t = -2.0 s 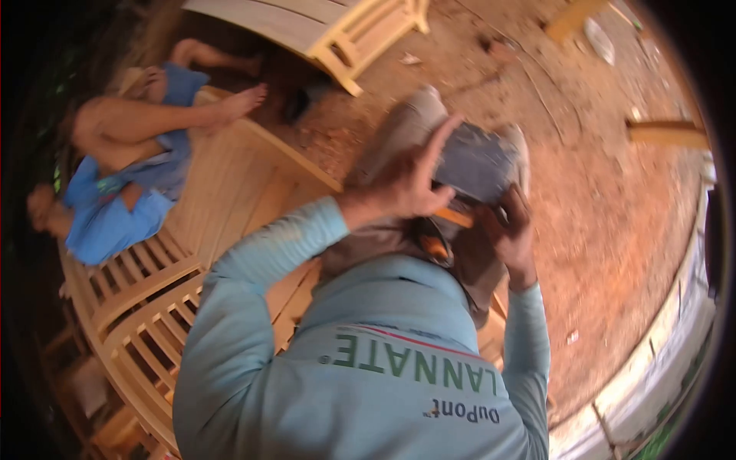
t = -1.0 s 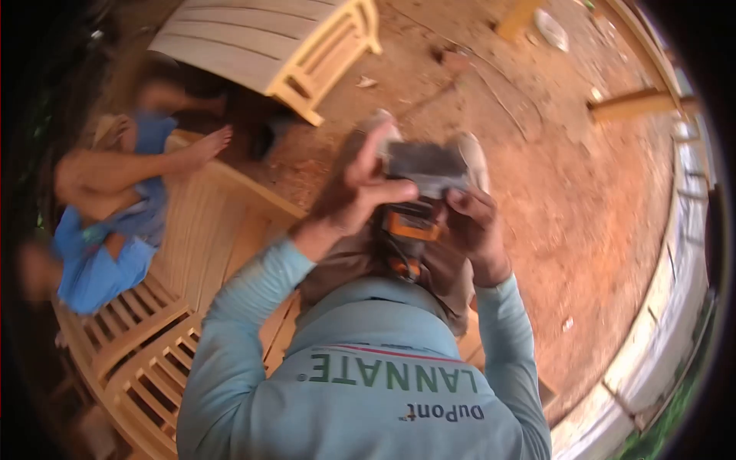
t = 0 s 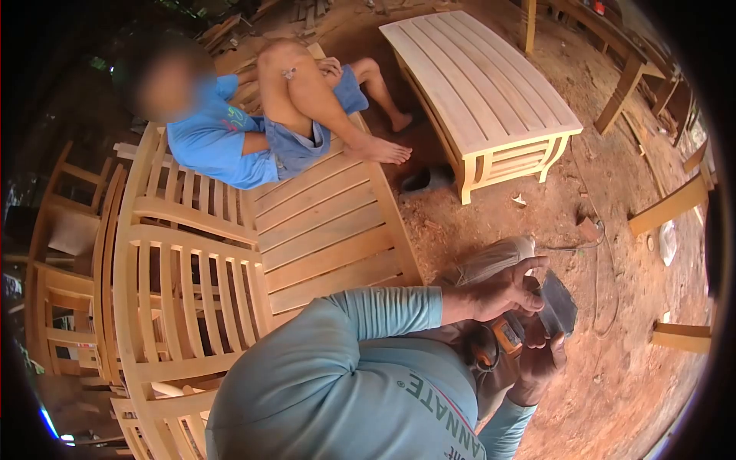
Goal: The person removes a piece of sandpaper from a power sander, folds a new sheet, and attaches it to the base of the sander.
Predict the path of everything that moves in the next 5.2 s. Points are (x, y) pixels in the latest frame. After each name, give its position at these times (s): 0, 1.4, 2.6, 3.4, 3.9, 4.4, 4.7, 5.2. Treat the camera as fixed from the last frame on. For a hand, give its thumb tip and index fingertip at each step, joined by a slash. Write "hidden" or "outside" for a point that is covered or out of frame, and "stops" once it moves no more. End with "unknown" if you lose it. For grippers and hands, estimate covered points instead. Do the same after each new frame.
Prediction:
dark gray sandpaper sheet: (558, 304) (555, 294) (559, 302) (554, 309) (552, 301) (547, 303) (546, 308) (544, 313)
left hand: (538, 304)/(548, 265) (536, 305)/(536, 253) (524, 310)/(542, 274) (535, 308)/(539, 272) (532, 303)/(538, 267) (530, 296)/(529, 272) (528, 299)/(523, 304) (531, 294)/(525, 303)
right hand: (561, 337)/(555, 315) (548, 316)/(557, 302) (541, 324)/(558, 312) (540, 331)/(551, 313) (548, 333)/(561, 309) (556, 335)/(559, 316) (550, 340)/(547, 324) (555, 341)/(550, 326)

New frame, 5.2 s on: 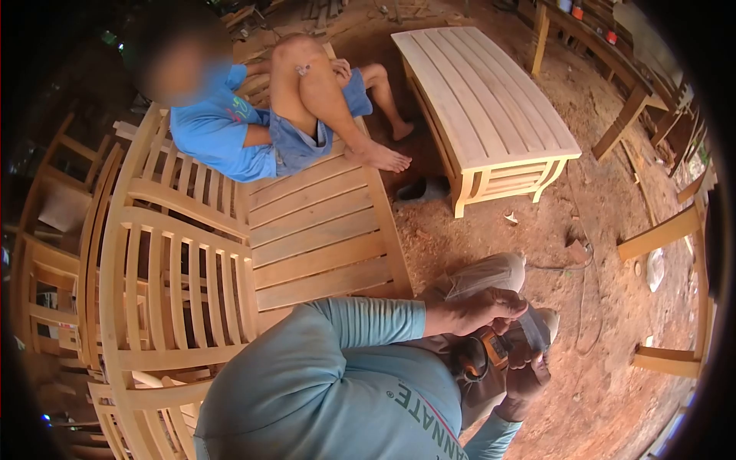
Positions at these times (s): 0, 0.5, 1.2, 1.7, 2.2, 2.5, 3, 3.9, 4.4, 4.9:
dark gray sandpaper sheet: (534, 328) (536, 331) (537, 323) (533, 323) (543, 316) (537, 326) (528, 321) (527, 324) stops
left hand: (522, 309)/(516, 317) (525, 311)/(521, 312) (522, 315)/(517, 310) (519, 311)/(516, 314) (516, 317)/(519, 309) (507, 321)/(511, 313) (496, 323)/(498, 312) (493, 322)/(495, 317) stops
right hand: (542, 355)/(538, 341) (546, 355)/(543, 337) (535, 359)/(545, 337) (533, 355)/(531, 334) (528, 354)/(529, 348) (525, 357)/(525, 348) (512, 358)/(518, 359) stops

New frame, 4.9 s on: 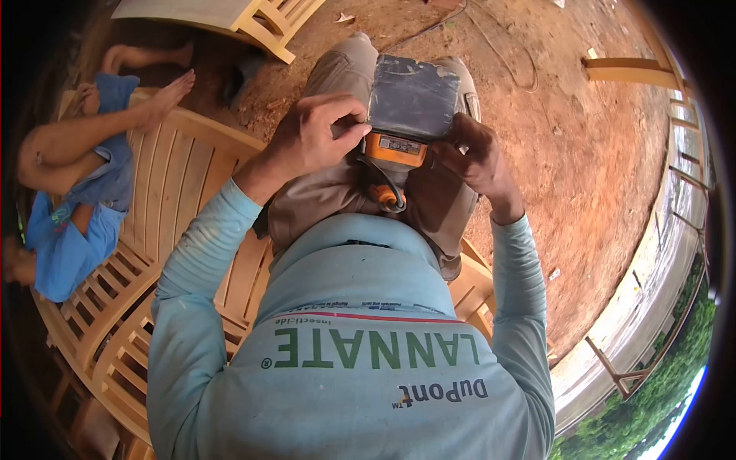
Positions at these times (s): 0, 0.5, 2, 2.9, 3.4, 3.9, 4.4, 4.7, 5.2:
left hand: (365, 127)/(359, 119) (361, 128)/(353, 119) (361, 125)/(350, 121) (370, 134)/(356, 121) (384, 133)/(372, 108) (384, 125)/(371, 109) (376, 133)/(372, 115) (377, 129)/(370, 115) (358, 131)/(354, 129)

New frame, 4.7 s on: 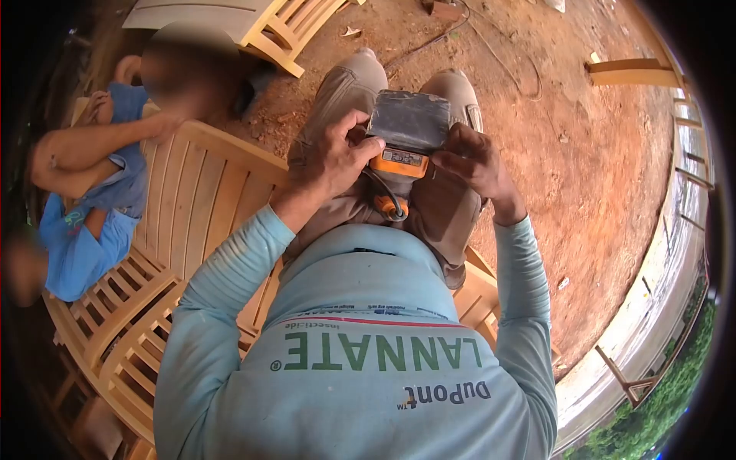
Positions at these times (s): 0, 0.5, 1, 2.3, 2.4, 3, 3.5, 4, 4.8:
dark gray sandpaper sheet: (409, 120) (409, 119) (407, 122) (404, 126) (404, 124) (406, 123) (424, 139) (426, 146) (430, 146)
left hand: (381, 142)/(374, 129) (363, 144)/(359, 142) (367, 144)/(358, 143) (362, 143)/(349, 140) (362, 143)/(350, 140) (371, 131)/(367, 97) (394, 144)/(395, 134) (390, 151)/(398, 134) (415, 148)/(408, 136)

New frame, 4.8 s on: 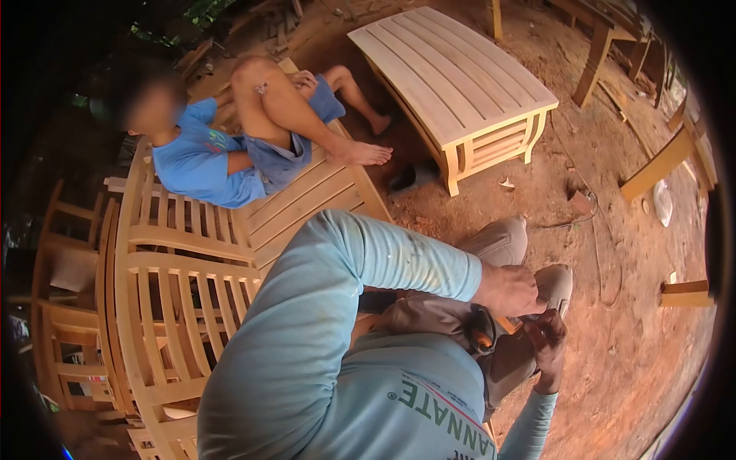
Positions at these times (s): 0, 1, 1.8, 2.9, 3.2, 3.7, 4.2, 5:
dark gray sandpaper sheet: (531, 315) (520, 296) stops
left hand: (524, 312)/(525, 302) (496, 293)/(508, 263) (494, 292)/(502, 263) (496, 290)/(508, 262) (495, 286)/(508, 261) (494, 290)/(505, 266) (483, 283)/(502, 263) (493, 291)/(494, 283)

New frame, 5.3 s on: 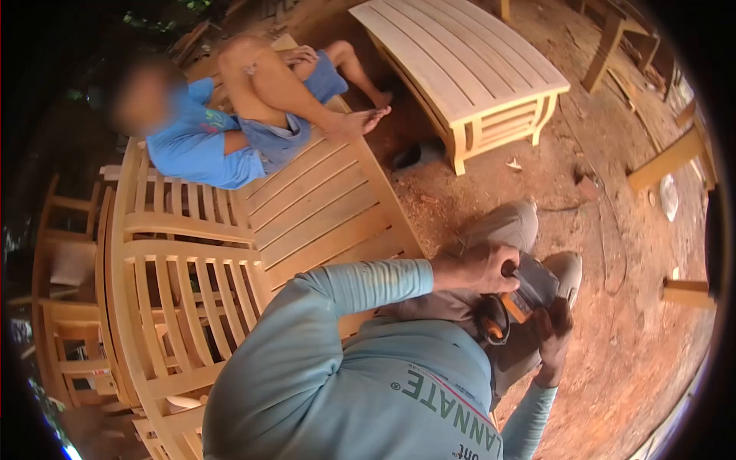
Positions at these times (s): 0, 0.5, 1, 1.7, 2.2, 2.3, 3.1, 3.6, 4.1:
dark gray sandpaper sheet: (536, 281) (535, 280) (535, 278) (535, 281) (539, 279) (538, 280) (527, 279) (519, 281) (516, 280)
right hand: (540, 311)/(548, 318) (540, 312)/(548, 319) (536, 312)/(544, 314) (535, 311)/(546, 316) (537, 312)/(547, 319) (537, 312)/(546, 318) (526, 293)/(534, 281) (526, 294)/(531, 284) (528, 291)/(525, 279)

